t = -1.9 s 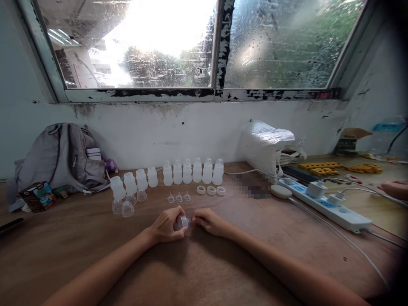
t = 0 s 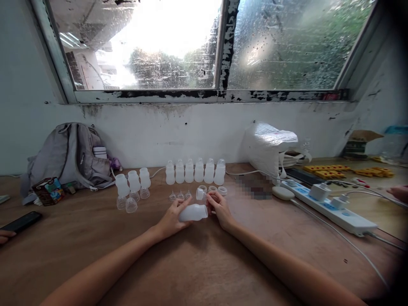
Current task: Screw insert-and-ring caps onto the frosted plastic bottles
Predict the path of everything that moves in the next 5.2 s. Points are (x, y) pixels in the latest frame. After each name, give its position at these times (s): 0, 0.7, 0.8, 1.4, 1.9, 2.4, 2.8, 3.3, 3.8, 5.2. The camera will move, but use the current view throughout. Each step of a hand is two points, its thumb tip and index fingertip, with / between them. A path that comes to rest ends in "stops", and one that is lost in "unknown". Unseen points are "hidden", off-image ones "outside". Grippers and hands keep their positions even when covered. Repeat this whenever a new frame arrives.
white screw ring with clear teat: (201, 195) (204, 199) (203, 201) (202, 203) (201, 204) (202, 205) (204, 207) (202, 204) (206, 216) (185, 196)
frosted plastic bottle: (193, 212) (187, 205) (187, 205) (186, 207) (187, 207) (187, 207) (191, 212) (188, 211) (195, 235) (199, 208)
clear dome cap: (131, 206) (131, 206) (131, 206) (131, 206) (131, 206) (131, 206) (131, 206) (131, 206) (131, 206) (143, 206)
left hand: (192, 222)/(191, 196) (187, 210)/(185, 203) (187, 210)/(185, 203) (188, 212)/(186, 205) (189, 212)/(187, 206) (189, 213)/(188, 206) (189, 220)/(189, 205) (189, 211)/(189, 210) (197, 248)/(202, 238) (140, 208)/(140, 200)
right hand: (207, 195)/(208, 198) (210, 195)/(211, 199) (209, 196)/(211, 200) (207, 196)/(211, 205) (204, 197)/(208, 209) (204, 199)/(209, 208) (205, 198)/(213, 209) (205, 200)/(199, 197) (200, 218)/(192, 207) (198, 213)/(196, 205)

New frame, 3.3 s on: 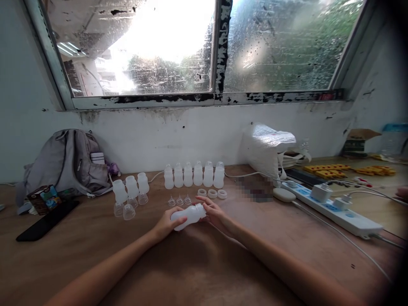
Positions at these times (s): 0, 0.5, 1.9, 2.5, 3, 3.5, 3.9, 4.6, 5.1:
white screw ring with clear teat: (201, 210) (204, 222) (184, 200) (191, 204) (185, 214) (187, 226) (184, 215) (190, 203) (168, 184)
frosted plastic bottle: (186, 218) (193, 244) (197, 215) (205, 207) (201, 215) (204, 225) (201, 218) (188, 219) (171, 195)
clear dome cap: (129, 212) (129, 212) (141, 213) (178, 205) (180, 215) (182, 227) (179, 216) (191, 201) (167, 180)
left hand: (187, 217)/(187, 216) (196, 257)/(201, 247) (137, 215)/(137, 207) (179, 208)/(175, 201) (186, 223)/(186, 211) (190, 237)/(188, 219) (187, 223)/(182, 209) (189, 227)/(186, 208) (174, 202)/(170, 188)
right hand: (203, 206)/(198, 202) (198, 225)/(190, 213) (196, 219)/(195, 210) (208, 203)/(207, 203) (205, 203)/(203, 210) (208, 207)/(206, 219) (204, 207)/(201, 217) (191, 225)/(186, 213) (192, 222)/(188, 216)

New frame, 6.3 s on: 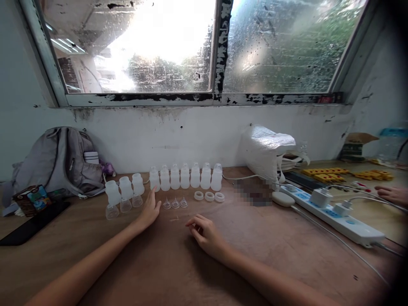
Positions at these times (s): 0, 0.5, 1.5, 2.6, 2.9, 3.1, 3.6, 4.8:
clear silicone teat: (184, 203) (184, 203) (178, 206) (180, 222) (179, 222) (179, 222) (177, 219) (178, 218)
white screw ring: (199, 196) (199, 196) (199, 196) (189, 204) (182, 206) (178, 219) stops
left hand: (159, 200)/(157, 186) (159, 207)/(164, 202) (177, 221)/(178, 207) (183, 228)/(182, 225) (171, 207)/(172, 212) (168, 204)/(169, 209) (183, 231)/(181, 216) (179, 222)/(180, 222)
right hand: (192, 228)/(187, 229) (180, 219)/(179, 206) (186, 220)/(178, 210) (193, 207)/(191, 204) (188, 212)/(185, 201) (182, 225)/(176, 210) (181, 218)/(180, 219) (185, 220)/(189, 232)

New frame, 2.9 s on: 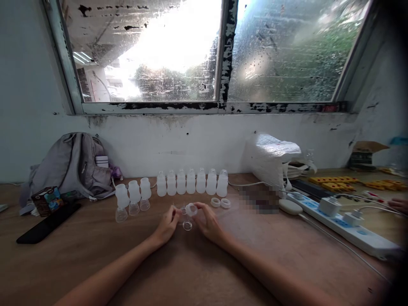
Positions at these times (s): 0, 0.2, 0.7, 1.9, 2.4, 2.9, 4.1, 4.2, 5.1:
white screw ring: (191, 209) (187, 222) (184, 223) (185, 222) (184, 222) (186, 225) (185, 232) (185, 231) (185, 221)
left hand: (180, 210)/(180, 216) (176, 207)/(178, 213) (191, 235)/(189, 219) (188, 225)/(189, 226) (189, 227)/(189, 224) (189, 235)/(188, 219) (187, 237)/(193, 226) (187, 238)/(193, 224) (151, 178)/(150, 178)
right hand: (196, 216)/(194, 205) (190, 229)/(185, 214) (190, 222)/(189, 223) (194, 224)/(197, 235) (195, 223)/(198, 235) (194, 224)/(196, 232) (193, 230)/(194, 236) (192, 233)/(194, 238) (194, 226)/(196, 231)

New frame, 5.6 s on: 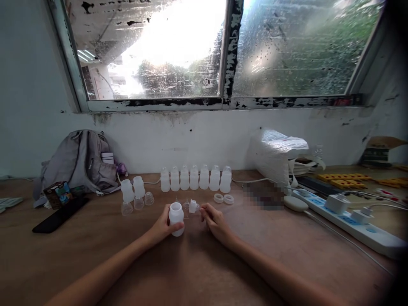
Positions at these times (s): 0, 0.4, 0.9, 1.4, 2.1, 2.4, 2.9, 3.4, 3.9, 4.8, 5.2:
clear silicone teat: (196, 207) (201, 206) (199, 213) (198, 218) (202, 223) (199, 215) (201, 225) (201, 224) (201, 218) (191, 201) (187, 199)
white screw ring: (193, 207) (198, 206) (195, 214) (195, 219) (199, 224) (194, 217) (197, 226) (197, 225) (198, 219) (193, 207) (192, 201)
frosted plastic bottle: (177, 219) (180, 218) (179, 222) (179, 225) (184, 229) (179, 226) (182, 228) (184, 226) (185, 222) (195, 219) (206, 206)
left hand: (183, 227)/(179, 208) (182, 220)/(179, 213) (180, 217)/(175, 220) (180, 220)/(175, 222) (180, 238)/(183, 230) (181, 218)/(176, 226) (182, 241)/(182, 226) (178, 232)/(185, 219) (182, 229)/(185, 216) (183, 235)/(188, 218) (153, 197)/(158, 192)
right hand: (202, 211)/(201, 215) (206, 208)/(204, 209) (203, 210)/(200, 210) (202, 210)/(209, 224) (200, 215)/(210, 225) (198, 228)/(195, 206) (195, 230)/(193, 223) (196, 221)/(194, 226) (197, 216)/(194, 216) (196, 230)/(195, 217) (208, 209)/(209, 202)

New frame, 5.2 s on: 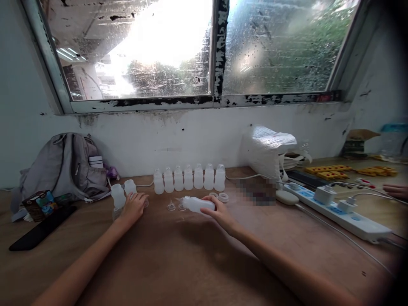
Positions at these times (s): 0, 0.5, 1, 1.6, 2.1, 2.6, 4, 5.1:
clear silicone teat: (181, 201) (183, 210) (177, 227) (178, 231) (178, 236) (170, 225) (146, 174) (144, 176)
white screw ring: (186, 202) (188, 210) (184, 226) (184, 230) (185, 235) (176, 226) (147, 177) (145, 179)
frosted plastic bottle: (201, 207) (204, 211) (201, 223) (202, 226) (203, 231) (196, 231) (148, 187) (146, 188)
clear dome cap: (145, 202) (170, 214) (177, 227) (177, 231) (177, 236) (169, 225) (146, 173) (144, 175)
clear silicone teat: (182, 207) (182, 207) (182, 207) (182, 207) (182, 207) (182, 207) (182, 207) (187, 220)
left hand: (145, 201)/(151, 195) (170, 220)/(167, 213) (179, 234)/(178, 221) (179, 235)/(177, 226) (179, 245)/(178, 230) (173, 230)/(173, 218) (150, 179)/(144, 166) (159, 227)/(162, 220)
right hand: (203, 209)/(203, 202) (208, 206)/(206, 207) (206, 213)/(204, 217) (206, 217)/(204, 218) (210, 221)/(205, 223) (201, 229)/(195, 223) (192, 233)/(186, 221) (195, 230)/(186, 218)

